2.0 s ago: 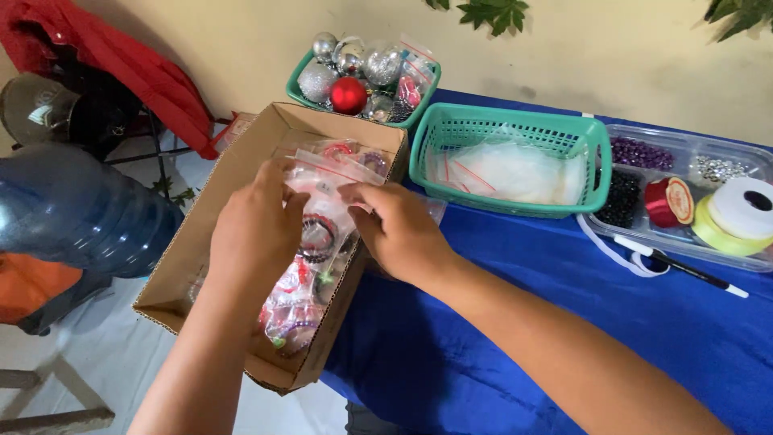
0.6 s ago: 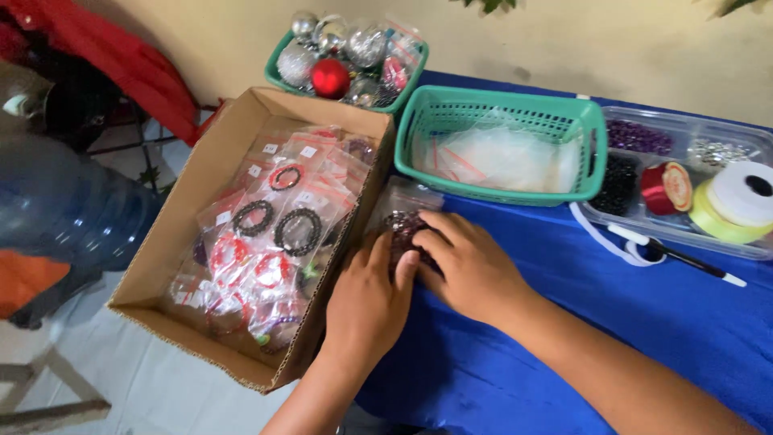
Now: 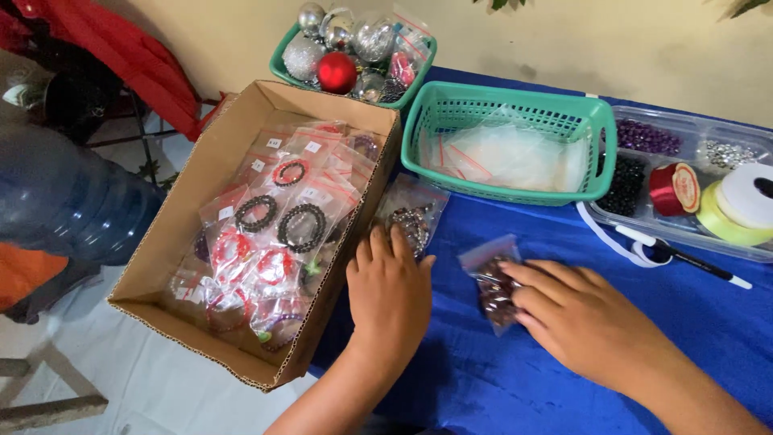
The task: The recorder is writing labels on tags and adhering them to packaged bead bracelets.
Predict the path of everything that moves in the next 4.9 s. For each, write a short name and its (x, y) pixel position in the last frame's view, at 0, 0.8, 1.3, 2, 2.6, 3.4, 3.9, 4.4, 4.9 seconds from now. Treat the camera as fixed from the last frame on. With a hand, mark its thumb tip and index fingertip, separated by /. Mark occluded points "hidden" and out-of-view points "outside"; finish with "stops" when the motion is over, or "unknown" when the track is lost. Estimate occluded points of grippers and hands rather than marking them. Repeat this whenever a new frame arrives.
bag of red and black beads: (495, 285) (597, 313) (620, 303) (614, 317) stops
black marker pen: (691, 260) (691, 260) (691, 260) (691, 260) (691, 260) (691, 260) (691, 260) (684, 258) (683, 292)
white pen cap: (635, 236) (635, 236) (635, 236) (635, 236) (635, 236) (635, 236) (635, 236) (644, 241) (631, 269)
left hand: (434, 258)/(394, 223) (599, 280)/(561, 256) (620, 268)/(606, 254) (621, 284)/(612, 275) (621, 299)/(606, 281) (618, 299)/(616, 282) (612, 299)/(612, 289) (602, 290)/(613, 283) (604, 291)/(611, 284)
right hand: (525, 328)/(524, 304) (610, 323)/(633, 287) (641, 307)/(693, 251) (653, 302)/(654, 290) (629, 319)/(633, 296) (633, 317)/(639, 291) (668, 301)/(679, 278) (687, 293)/(702, 275) (681, 300)/(689, 299)

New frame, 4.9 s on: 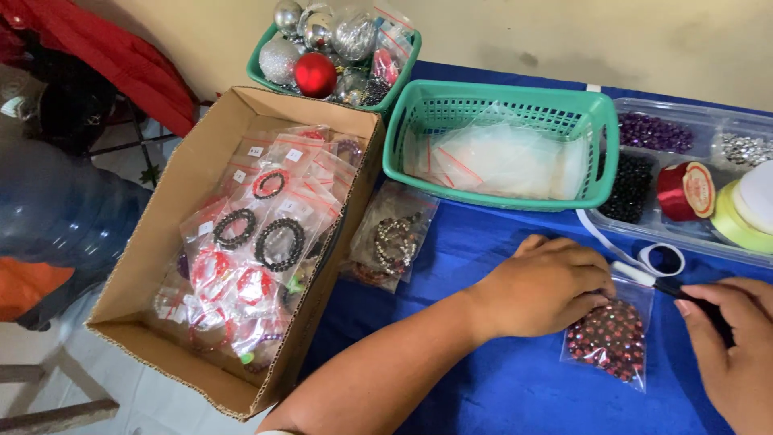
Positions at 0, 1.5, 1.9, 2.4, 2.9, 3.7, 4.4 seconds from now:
bag of red and black beads: (609, 330) (609, 330) (609, 330) (609, 330) (609, 330) (609, 330) (634, 349)
black marker pen: (688, 300) (705, 285) stops
white pen cap: (633, 274) hidden hidden hidden hidden (675, 267) (675, 267)
small roll of white labels: (661, 260) (678, 258) (661, 262) (695, 261) (648, 254) stops
left hand: (599, 306)/(607, 297) (627, 275)/(647, 254) (636, 271)/(649, 250) (655, 281)/(670, 271) (626, 277)/(648, 273) (646, 268)/(641, 252) (628, 317)/(625, 288)
right hand: (686, 308)/(695, 306) (690, 290)/(694, 262) (667, 286)/(669, 272) (708, 285)/(707, 269) (649, 303)/(674, 276) (726, 281)/(732, 261) (653, 309)/(647, 294)

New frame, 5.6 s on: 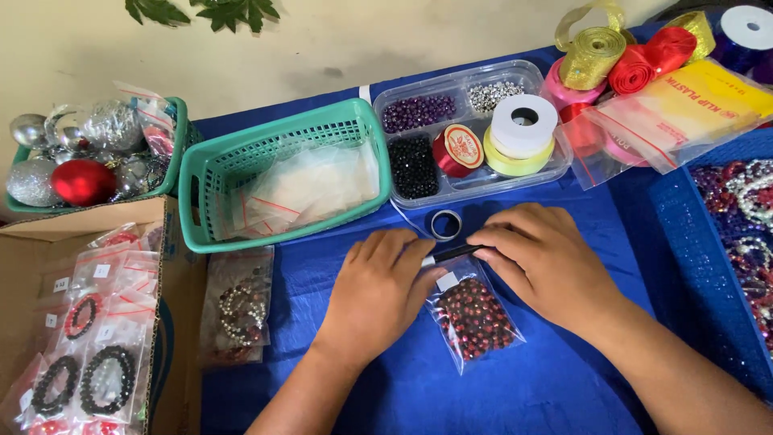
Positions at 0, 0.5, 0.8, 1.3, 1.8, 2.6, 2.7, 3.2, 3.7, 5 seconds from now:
black marker pen: (471, 249) (510, 251) (557, 232) (570, 234) (520, 268) (508, 273) (512, 269) (514, 265) (541, 262) (526, 223)
white pen cap: (428, 261) (437, 266) (436, 271) (434, 278) (428, 274) (427, 272) (427, 272) (428, 268) (439, 267) (507, 282)
left hand: (440, 274)/(430, 243) (449, 277)/(446, 259) (434, 271)/(416, 279) (450, 296)/(450, 270) (447, 296)/(451, 268) (439, 296)/(450, 265) (441, 296)/(450, 265) (443, 301)/(451, 266) (443, 284)/(445, 264) (440, 316)/(431, 303)
right hand: (479, 263)/(475, 242) (480, 262)/(469, 246) (523, 233)/(507, 242) (513, 230)/(502, 226) (465, 281)/(468, 280) (463, 285)/(464, 277) (465, 284)/(467, 278) (468, 281)/(472, 275) (480, 266)/(485, 263) (473, 306)/(470, 228)

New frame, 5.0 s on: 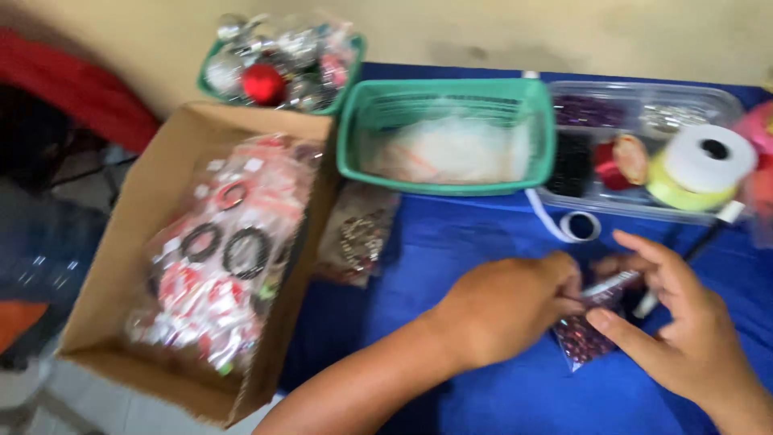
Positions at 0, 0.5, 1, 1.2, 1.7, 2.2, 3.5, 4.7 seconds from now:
bag of red and black beads: (592, 324) (499, 293) (348, 238) (332, 229) (325, 216) (268, 228) (270, 252) (258, 258)
bag with large black bracelet: (246, 249) (246, 249) (246, 249) (246, 249) (216, 232) (242, 244) stops
bag with smaller black bracelet: (199, 242) (199, 242) (195, 233) (197, 232) (197, 233) (197, 233) (182, 275) (200, 265)
left hand: (577, 310)/(563, 296) (456, 329)/(427, 262) (237, 247)/(214, 241) (242, 248)/(209, 243) (162, 232)/(159, 239) (155, 256)/(148, 237) (153, 319)/(173, 297) (425, 207)/(421, 212)
right hand: (595, 316)/(617, 238) (524, 283)/(535, 234) (342, 235)/(335, 208) (319, 228)/(314, 205) (303, 212)/(295, 187) (234, 231)/(226, 195) (234, 364)/(227, 309) (522, 297)/(527, 256)

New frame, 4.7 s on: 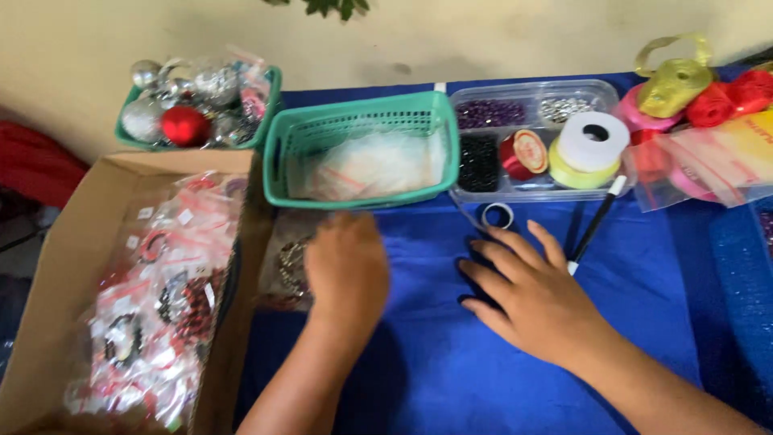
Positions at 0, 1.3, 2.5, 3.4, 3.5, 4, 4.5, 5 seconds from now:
bag of silver and red bracelets: (294, 260) (388, 250) (511, 316) stops
small roll of white labels: (496, 216) (509, 216) (509, 225) (508, 222) (502, 219) (499, 217) (496, 220) (490, 214)
left hand: (367, 234)/(365, 238) (396, 267)/(387, 276) (496, 252)/(491, 218) (494, 242)/(503, 236) (494, 243)/(505, 234) (495, 246)/(510, 238) (500, 240)/(498, 227) (497, 274)/(505, 260)
right hand: (467, 308)/(466, 268) (522, 247)/(516, 217) (516, 247)/(518, 226) (522, 247)/(531, 224) (515, 252)/(525, 220) (521, 248)/(522, 223) (523, 245)/(520, 224) (538, 241)/(540, 234)

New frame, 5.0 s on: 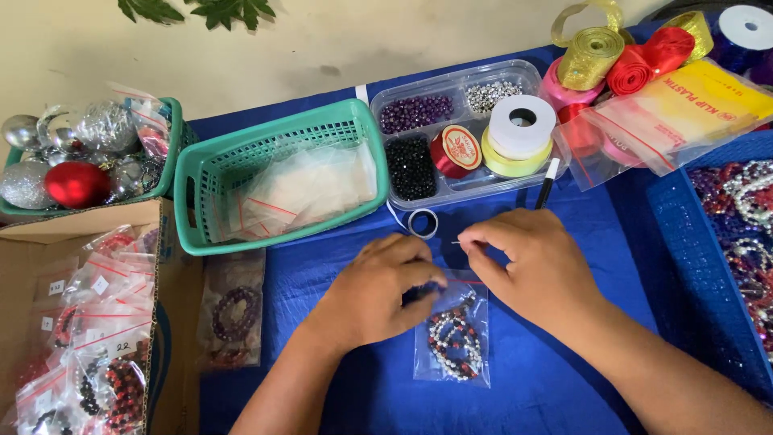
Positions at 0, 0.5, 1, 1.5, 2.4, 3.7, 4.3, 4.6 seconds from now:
bag of silver and red bracelets: (453, 332) (454, 336) (452, 339) (456, 306) (456, 300) (468, 304) stops
black marker pen: (545, 191) (545, 191) (545, 191) (545, 191) (452, 237) (485, 255) stops
white pen cap: hidden hidden hidden (510, 277) (482, 299) (425, 264) stops
left hand: (431, 294)/(437, 278) (436, 317)/(420, 293) (427, 325)/(416, 295) (430, 317)/(430, 288) (429, 271)/(417, 249) (433, 291)/(426, 268) stops
right hand: (467, 252)/(469, 244) (451, 294)/(455, 287) (444, 328)/(443, 312) (526, 242)/(569, 218) (470, 264)/(463, 229) (446, 277)/(446, 272) (449, 279)/(450, 274) (451, 275)/(452, 269)

